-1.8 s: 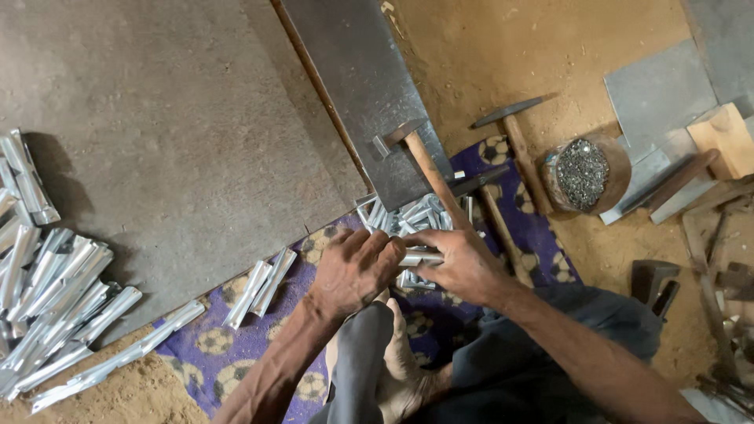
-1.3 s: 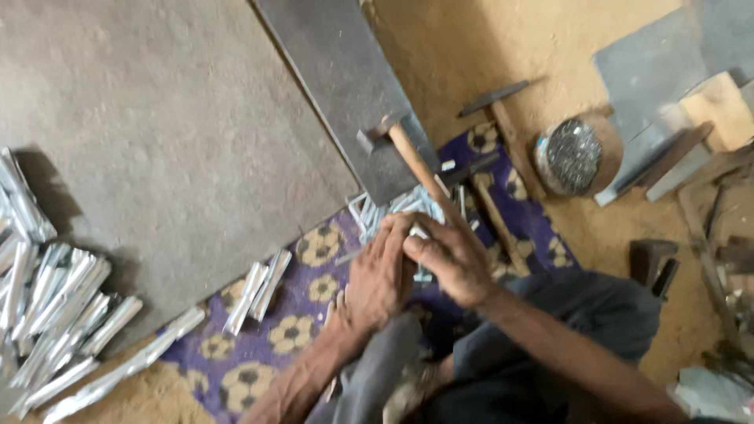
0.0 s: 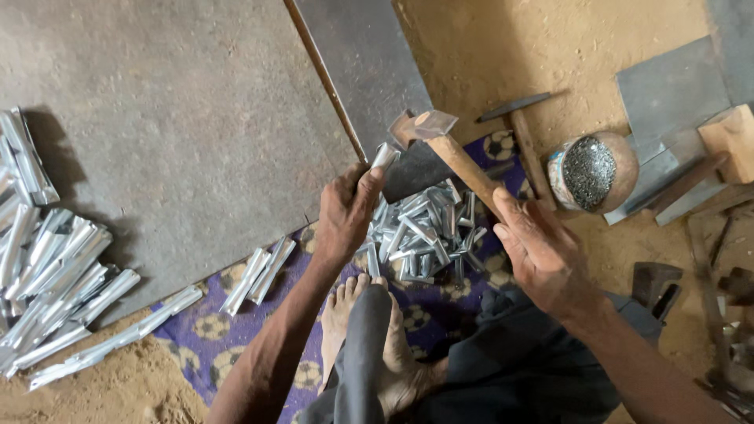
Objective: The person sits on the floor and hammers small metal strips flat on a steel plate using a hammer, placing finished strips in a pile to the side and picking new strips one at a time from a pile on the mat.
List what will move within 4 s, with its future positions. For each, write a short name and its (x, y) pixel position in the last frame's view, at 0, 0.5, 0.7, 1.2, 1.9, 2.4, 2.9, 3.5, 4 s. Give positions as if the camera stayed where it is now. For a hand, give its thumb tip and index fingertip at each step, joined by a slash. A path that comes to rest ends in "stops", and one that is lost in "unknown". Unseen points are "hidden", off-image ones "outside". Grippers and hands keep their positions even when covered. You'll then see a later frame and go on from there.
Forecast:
wooden-handled hammer: (462, 165) (483, 188) (470, 180) (450, 172) (456, 167) (452, 189) (469, 205) (421, 150) (447, 151)
folded silver metal strip: (384, 159) (393, 160) (393, 161) (378, 170) (389, 165) (390, 165) (380, 136) (380, 137) hidden
folded silver metal strip: (245, 280) (245, 280) (245, 280) (245, 280) (245, 280) (245, 280) (245, 280) (245, 280) (258, 264)
left hand: (377, 167)/(374, 192) (383, 181)/(376, 169) (383, 184)/(377, 174) (360, 187)/(363, 180) (382, 175)/(366, 182) (385, 194)/(370, 176) (366, 144)/(351, 180) (367, 144)/(352, 172) (277, 266)/(254, 252)
right hand: (497, 229)/(500, 189) (503, 247)/(510, 218) (495, 244)/(500, 213) (480, 234)/(484, 204) (486, 230)/(491, 199) (476, 249)/(480, 218) (485, 255)/(494, 230) (462, 207)/(461, 180) (474, 211)/(474, 179)

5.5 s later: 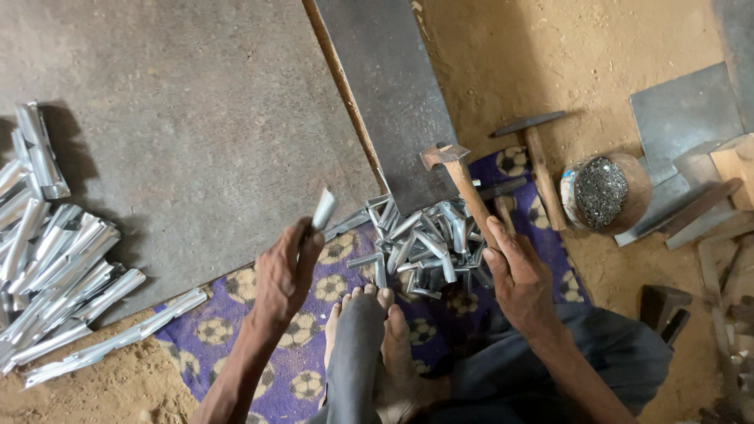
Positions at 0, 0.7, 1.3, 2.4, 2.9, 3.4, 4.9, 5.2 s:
wooden-handled hammer: (468, 192) (432, 193) (447, 170) (445, 176) (441, 172) (441, 172) (494, 172) (458, 190)
folded silver metal strip: (322, 214) (389, 172) (392, 168) (384, 157) (428, 232) (445, 226) (404, 159) (401, 163)
left hand: (315, 236)/(313, 230) (381, 183)/(373, 178) (378, 188)/(373, 181) (363, 183)/(361, 190) (412, 235)/(409, 220) (436, 247)/(415, 196) (390, 177)/(386, 168) (388, 180)/(385, 172)
right hand: (487, 251)/(491, 219) (473, 247)/(472, 218) (480, 224)/(477, 193) (461, 226)/(463, 195) (415, 244)/(410, 209) (425, 233)/(416, 201) (521, 247)/(530, 212) (493, 259)/(495, 225)

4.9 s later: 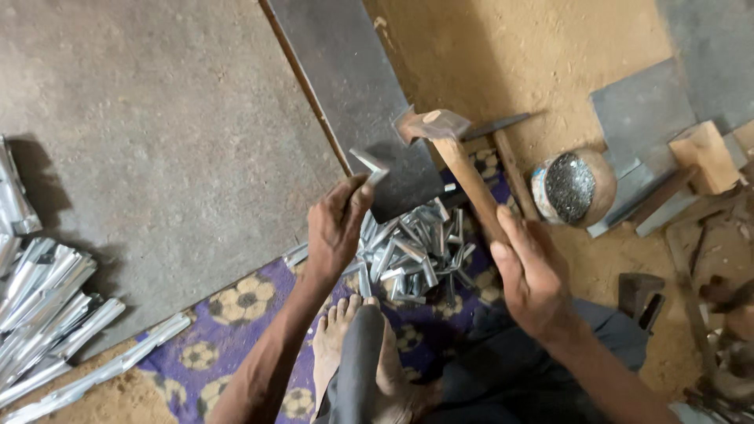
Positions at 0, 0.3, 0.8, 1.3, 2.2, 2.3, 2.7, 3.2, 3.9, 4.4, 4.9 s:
wooden-handled hammer: (467, 177) (436, 196) (430, 183) (436, 183) (430, 199) (436, 196) (406, 166) (431, 175) (446, 189) (422, 191) (434, 175)
folded silver metal strip: (376, 171) (374, 175) (375, 170) (376, 171) (361, 152) (361, 154) (363, 152) hidden hidden hidden hidden
folded silver metal strip: (298, 254) (298, 254) (298, 254) (298, 254) (298, 254) (298, 254) (298, 254) (320, 240) (365, 169) (360, 178) (364, 171)
left hand: (367, 189)/(364, 180) (367, 192)/(363, 185) (369, 184)/(364, 189) (372, 187)/(366, 185) (348, 164)/(339, 192) (349, 160)/(338, 189) (353, 165)/(342, 190) (310, 250)/(301, 239) (358, 186)/(351, 190) (360, 190)/(353, 197) (361, 190)/(351, 198)
right hand: (498, 247)/(503, 213) (474, 262)/(474, 228) (473, 244)/(475, 218) (473, 245)/(474, 211) (463, 251)/(462, 222) (465, 243)/(467, 219) (445, 222)/(443, 189) (462, 235)/(462, 204) (475, 250)/(477, 220) (460, 242)/(456, 211) (466, 232)/(466, 202)

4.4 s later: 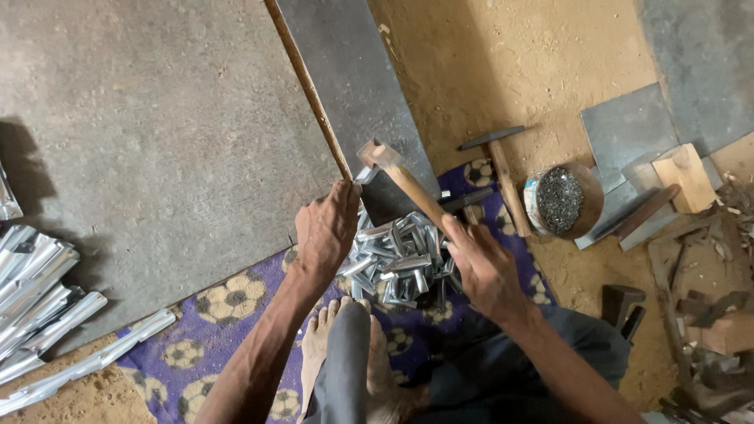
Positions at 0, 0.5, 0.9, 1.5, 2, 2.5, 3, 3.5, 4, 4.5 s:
wooden-handled hammer: (418, 194) (430, 179) (424, 188) (420, 173) (417, 173) (417, 173) (417, 173) (436, 169) (477, 194) (425, 205)
folded silver metal strip: (363, 178) (368, 171) (361, 171) (347, 157) (398, 252) (411, 249) (395, 215) (369, 173) stops
left hand: (355, 190)/(348, 197) (356, 191)/(346, 199) (349, 189)/(354, 209) (337, 183)/(337, 200) (389, 258)/(380, 239) (390, 265)/(399, 241) (386, 233)/(395, 232) (354, 178)/(358, 209) (365, 189)/(361, 178) (364, 188)/(360, 178)
right hand: (452, 247)/(450, 215) (459, 237)/(460, 208) (456, 246)/(456, 218) (443, 223)/(436, 196) (393, 271)/(385, 237) (409, 256)/(389, 244) (416, 235)/(409, 187) (472, 245)/(481, 207) (502, 268)/(516, 233) (464, 264)/(467, 228)

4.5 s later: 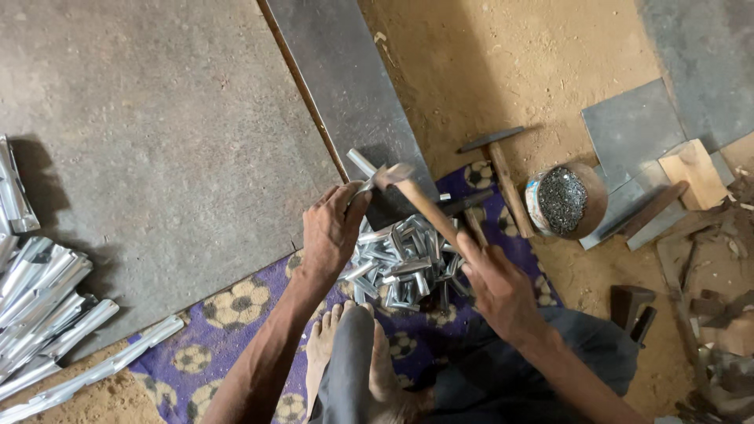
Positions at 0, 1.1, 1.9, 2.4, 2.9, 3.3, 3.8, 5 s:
wooden-handled hammer: (426, 208) (448, 202) (417, 160) (419, 150) (448, 182) (448, 162) (459, 181) (440, 217)
folded silver metal strip: (369, 173) (360, 150) (360, 149) (401, 188) hidden hidden hidden hidden
folded silver metal strip: (151, 337) (151, 337) (151, 337) (151, 337) (152, 333) (139, 317) (358, 191) (368, 188)
left hand: (365, 194)/(362, 184) (347, 166)/(343, 195) (348, 161)/(341, 185) (369, 192)/(361, 215) (175, 306)/(140, 305) (141, 274)/(144, 267) (349, 178)/(349, 162) (364, 214)/(362, 208)
right hand: (467, 267)/(469, 230) (476, 267)/(480, 235) (457, 221)/(457, 195) (451, 205)/(449, 163) (493, 239)/(490, 197) (511, 202)/(492, 190) (515, 236)/(514, 222) (479, 285)/(484, 274)

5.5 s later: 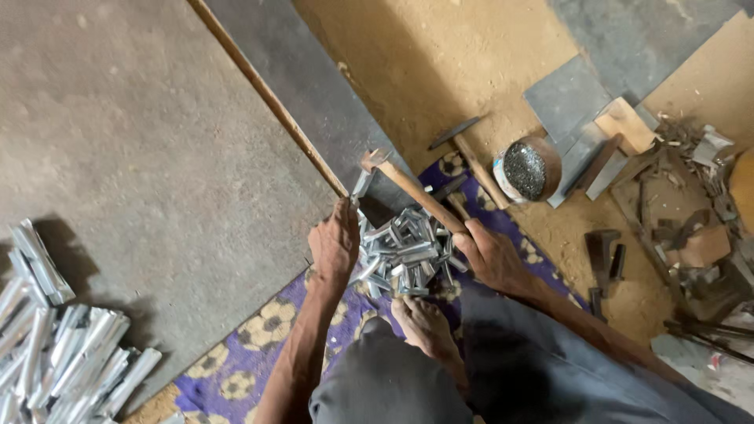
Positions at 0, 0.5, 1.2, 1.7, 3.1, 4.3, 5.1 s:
wooden-handled hammer: (417, 192) (428, 179) (398, 193) (389, 180) (406, 176) (419, 192) (417, 187)
folded silver metal strip: (360, 187) (357, 185) (333, 184) (394, 238) (359, 186) stops
left hand: (355, 206)/(349, 201) (351, 191)/(358, 208) (319, 206)/(326, 217) (378, 245)/(364, 234) (338, 194)/(350, 206) (354, 197)/(350, 196) (352, 194)/(343, 198)
right hand: (454, 243)/(460, 237) (454, 232)/(457, 229) (421, 226)/(426, 215) (381, 242)/(377, 230) (441, 224)/(438, 193) (468, 243)/(460, 212) (456, 235)/(450, 205)

